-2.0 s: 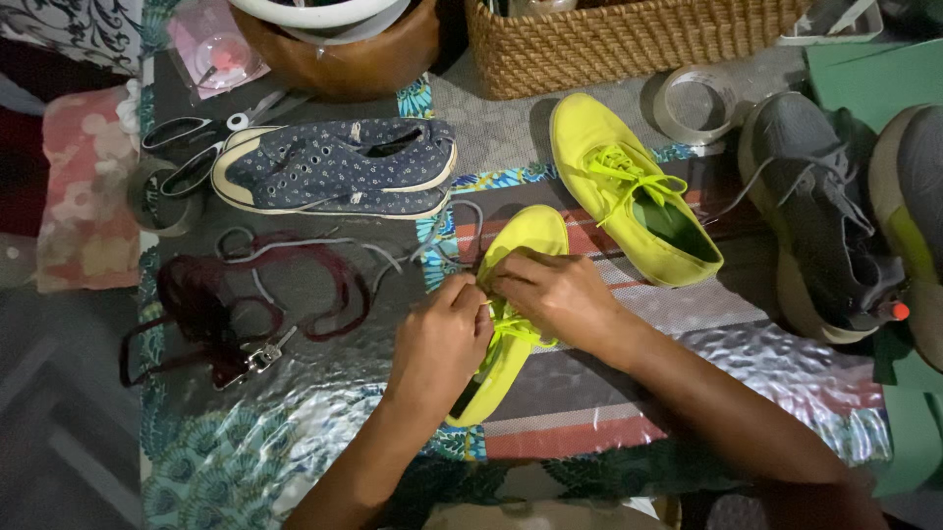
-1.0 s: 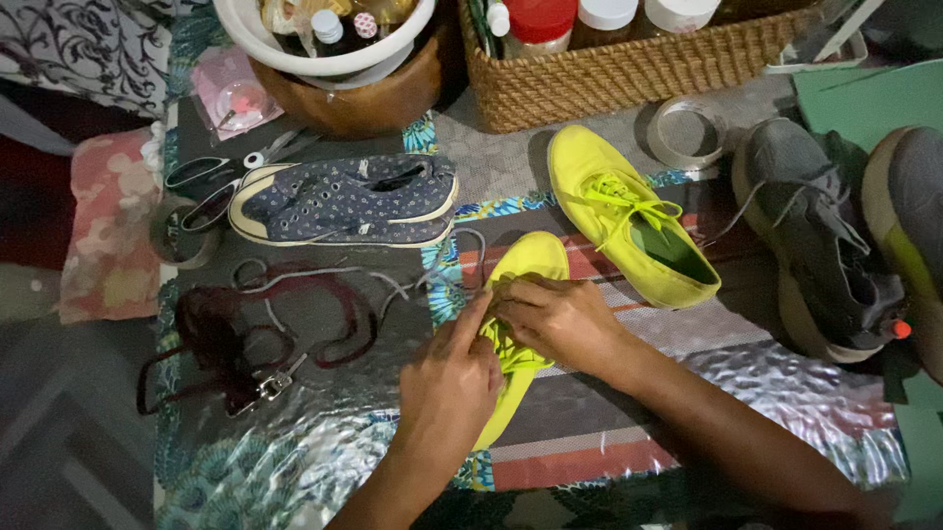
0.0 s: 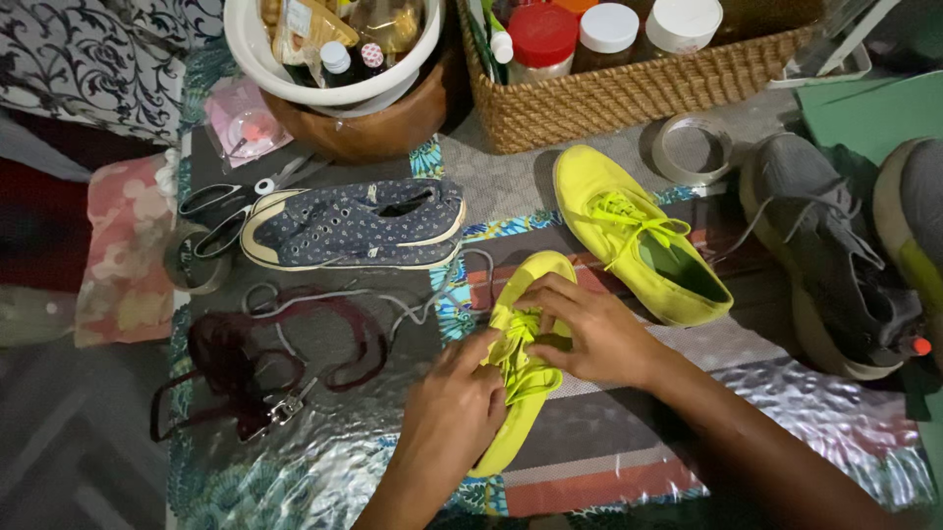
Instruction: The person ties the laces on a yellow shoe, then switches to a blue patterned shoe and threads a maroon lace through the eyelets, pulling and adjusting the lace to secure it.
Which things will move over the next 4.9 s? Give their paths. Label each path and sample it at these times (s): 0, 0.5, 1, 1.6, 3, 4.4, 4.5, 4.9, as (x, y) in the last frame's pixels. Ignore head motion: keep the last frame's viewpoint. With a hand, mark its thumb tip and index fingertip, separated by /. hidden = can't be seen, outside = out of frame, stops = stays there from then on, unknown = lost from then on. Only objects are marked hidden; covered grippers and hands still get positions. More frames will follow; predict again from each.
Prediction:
neon yellow canvas shoe: (523, 362) (523, 358) (520, 356) (537, 360) (547, 378) (547, 378) (547, 378) (538, 384)
neon yellow shoelace: (519, 353) (518, 352) (510, 365) (512, 347) (539, 352) (536, 366) stops
left hand: (498, 389)/(490, 391) (486, 387)/(484, 379) (486, 362)/(480, 348) (452, 337)/(474, 328) (437, 314)/(453, 289) (332, 427)/(341, 417) (355, 424)/(368, 421) (521, 381)/(520, 360)
right hand: (533, 360)/(514, 306) (556, 320)/(545, 303) (535, 434)/(541, 403) (532, 422)/(525, 395) (615, 345)/(617, 340) (652, 435)/(639, 426) (647, 424)/(623, 407) (557, 399)/(553, 369)

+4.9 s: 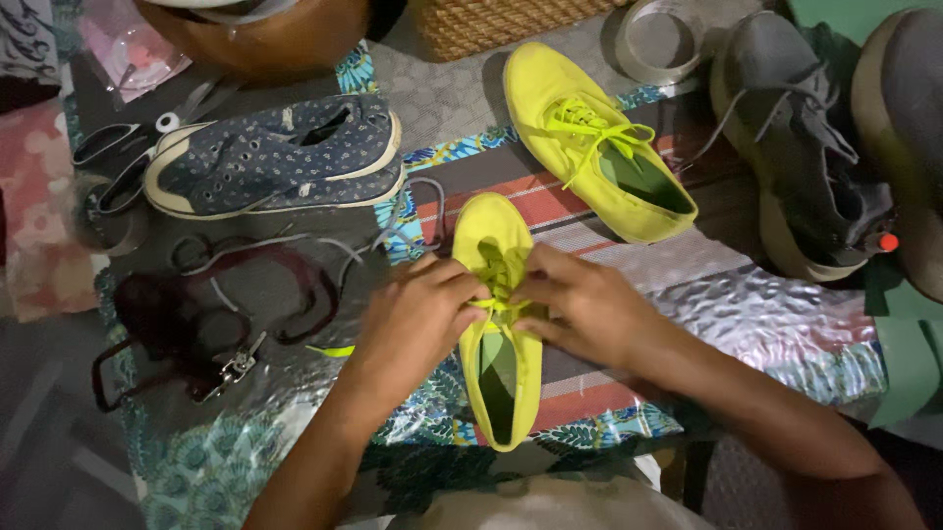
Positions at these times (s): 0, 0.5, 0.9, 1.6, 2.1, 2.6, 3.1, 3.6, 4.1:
neon yellow canvas shoe: (498, 321) (503, 318) (503, 318) (500, 317) (501, 319) (500, 320) (499, 315) (484, 335) (510, 276)
neon yellow shoelace: (498, 299) (499, 292) (495, 291) (497, 290) (499, 295) (487, 286) (483, 281) (478, 296) (495, 259)
left hand: (482, 318)/(480, 296) (408, 327)/(422, 306) (281, 311)/(271, 298) (459, 305)/(470, 290) (469, 316)/(476, 291) (488, 342)/(487, 334) (490, 317)/(489, 308) (473, 340)/(463, 331) (471, 420)/(467, 410)
right hand: (523, 333)/(517, 301) (550, 299)/(556, 286) (602, 281)/(584, 264) (532, 307)/(530, 290) (528, 313)/(527, 299) (530, 317)/(527, 304) (520, 317)/(514, 305) (492, 358)/(514, 272) (508, 290)/(536, 230)

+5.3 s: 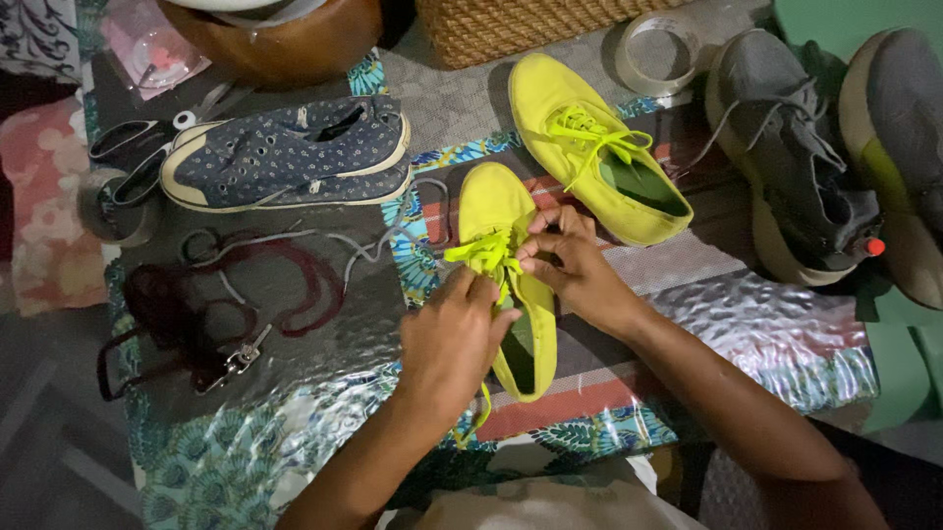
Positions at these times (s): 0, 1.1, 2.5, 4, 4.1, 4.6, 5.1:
neon yellow shoelace: (494, 259) (500, 264) (494, 283) (498, 291) (499, 288) (503, 280) (502, 289)
left hand: (515, 317)/(487, 301) (503, 305)/(483, 273) (480, 296)/(468, 252) (481, 274)/(476, 268) (488, 278)/(478, 266) (478, 310)/(472, 255) (482, 342)/(476, 331)
right hand: (521, 268)/(521, 261) (521, 286)/(525, 257) (579, 408)/(576, 399) (501, 323)/(506, 312) (500, 323)/(509, 308) (535, 302)/(538, 260) (543, 351)/(548, 324)

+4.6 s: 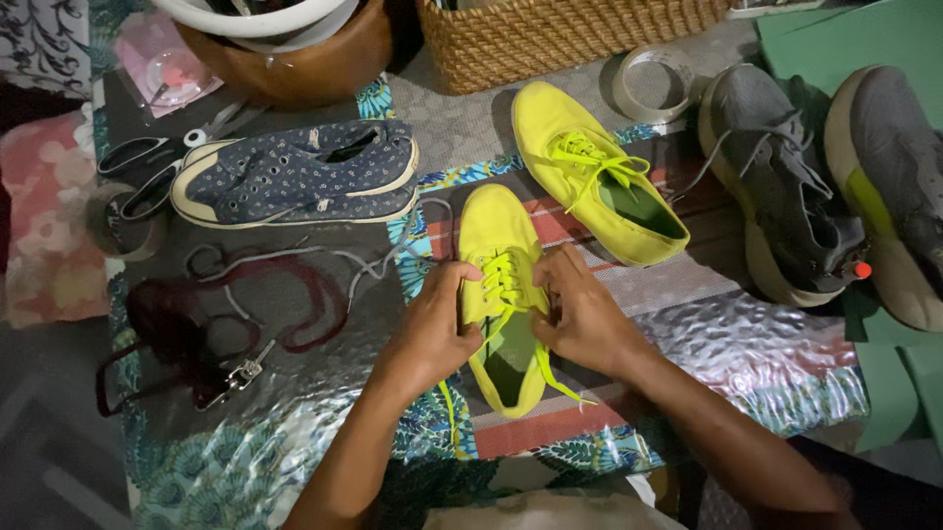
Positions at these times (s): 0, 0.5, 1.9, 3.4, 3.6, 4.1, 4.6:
neon yellow shoelace: (502, 296) (502, 304) (511, 275) (501, 289) (500, 290) (509, 266) (514, 267)
left hand: (478, 324)/(473, 270) (483, 355)/(476, 344) (519, 309)/(518, 226) (456, 292)/(452, 291) (451, 299)/(446, 292) (494, 267)/(503, 261) (503, 268)/(502, 261)
right hand: (533, 317)/(537, 277) (541, 365)/(546, 338) (531, 272)/(535, 275) (567, 286)/(565, 277) (571, 291)/(571, 287) (542, 257)/(524, 265) (520, 279)/(521, 269)

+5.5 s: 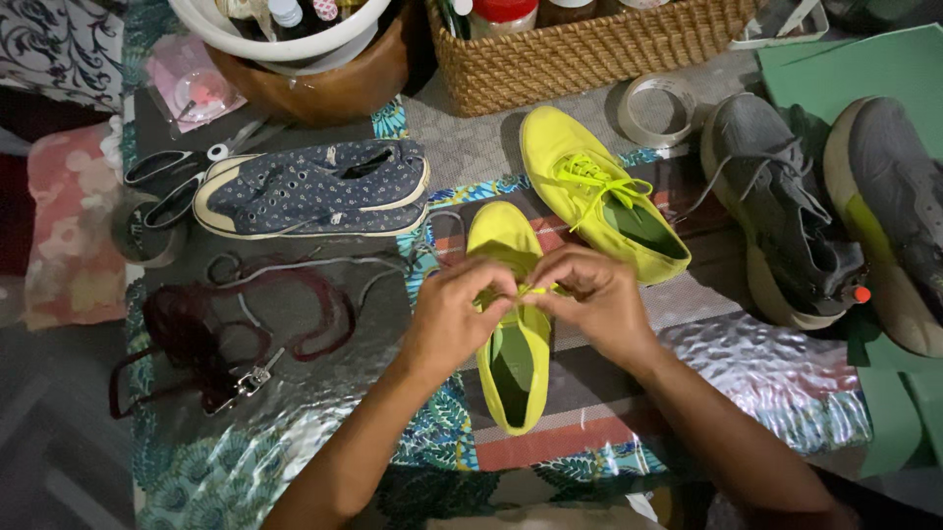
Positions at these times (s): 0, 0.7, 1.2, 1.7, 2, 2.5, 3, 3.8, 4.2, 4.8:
neon yellow canvas shoe: (511, 319) (511, 319) (511, 319) (513, 298) (597, 192) (615, 188) stops
neon yellow canvas shoe: (601, 196) (601, 196) (601, 196) (590, 192) (647, 173) hidden hidden hidden hidden hidden
blue patterned sneaker: (311, 185) (311, 185) (311, 185) (311, 185) (311, 185) (311, 185) (308, 193) (488, 278) (483, 322) (471, 329)
neon yellow shoelace: (520, 291) (510, 289) (493, 291) (592, 171) stops
gray shoelace: (342, 261) (342, 261) (342, 261) (342, 261) (342, 261) (342, 261) (342, 261) (323, 252) (315, 262) (330, 293)
left hand: (513, 300)/(509, 283) (500, 289)/(497, 272) (463, 258)/(448, 250) (484, 309)/(471, 226) (560, 210)/(544, 145) (559, 225)/(532, 157) (358, 309)/(352, 274) (241, 316)/(248, 311) (230, 302)/(218, 298) (472, 368)/(437, 289)
right hand: (530, 300)/(530, 291) (522, 325)/(521, 315) (535, 341)/(530, 316) (618, 270)/(640, 237) (654, 253)/(673, 244) (684, 244)/(693, 200) (392, 183)/(359, 159) (516, 390)/(541, 383) (492, 455)/(493, 433) (482, 372)/(480, 326)

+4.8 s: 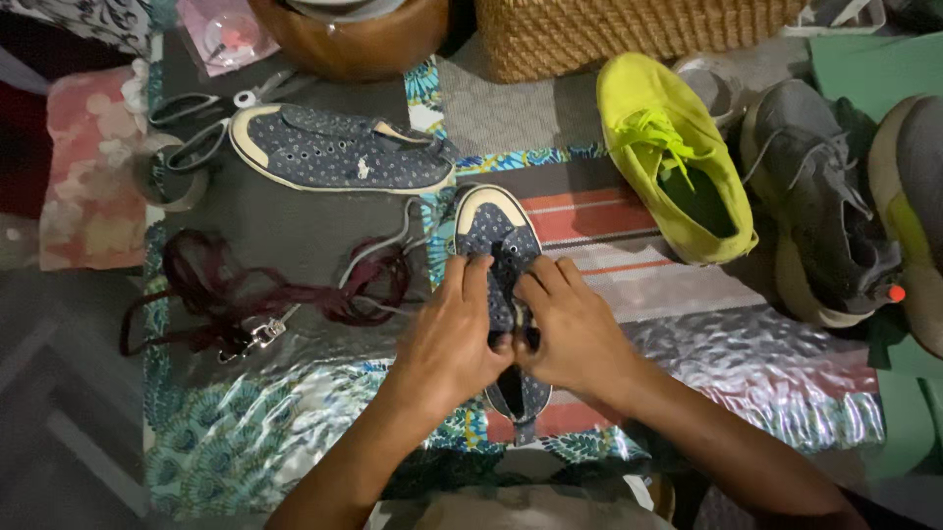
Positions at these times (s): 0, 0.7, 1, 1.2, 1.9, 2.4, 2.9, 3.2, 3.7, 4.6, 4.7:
blue patterned sneaker: (504, 302) (502, 298) (502, 305) (503, 304) (504, 308) (511, 307) (501, 308) (499, 306) (504, 306) (490, 328) (490, 328)
gray shoelace: (376, 250) (376, 250) (376, 250) (406, 216) (374, 247) (384, 245) (381, 242) (427, 265) (377, 237) (262, 246) hidden
maroon lace: (250, 294) (250, 294) (250, 294) (250, 294) (250, 294) (250, 294) (250, 294) (250, 294) (223, 297) stops
left hand: (510, 337)/(481, 254) (460, 307)/(456, 252) (487, 295)/(459, 243) (444, 242)/(453, 227) (464, 255)/(464, 248) (510, 244)/(513, 227) (500, 234)/(500, 224) (434, 206)/(437, 178) (325, 202)/(326, 198) (419, 269)/(426, 241) (403, 242)/(422, 212)
right hand: (518, 344)/(520, 296) (553, 317)/(525, 266) (507, 318)/(488, 270) (504, 326)/(490, 286) (490, 261)/(485, 241) (518, 236)/(524, 228) (506, 336)/(519, 278) (507, 334)/(510, 263) (511, 337)/(506, 263) (462, 284)/(444, 206) (443, 257)/(421, 212)

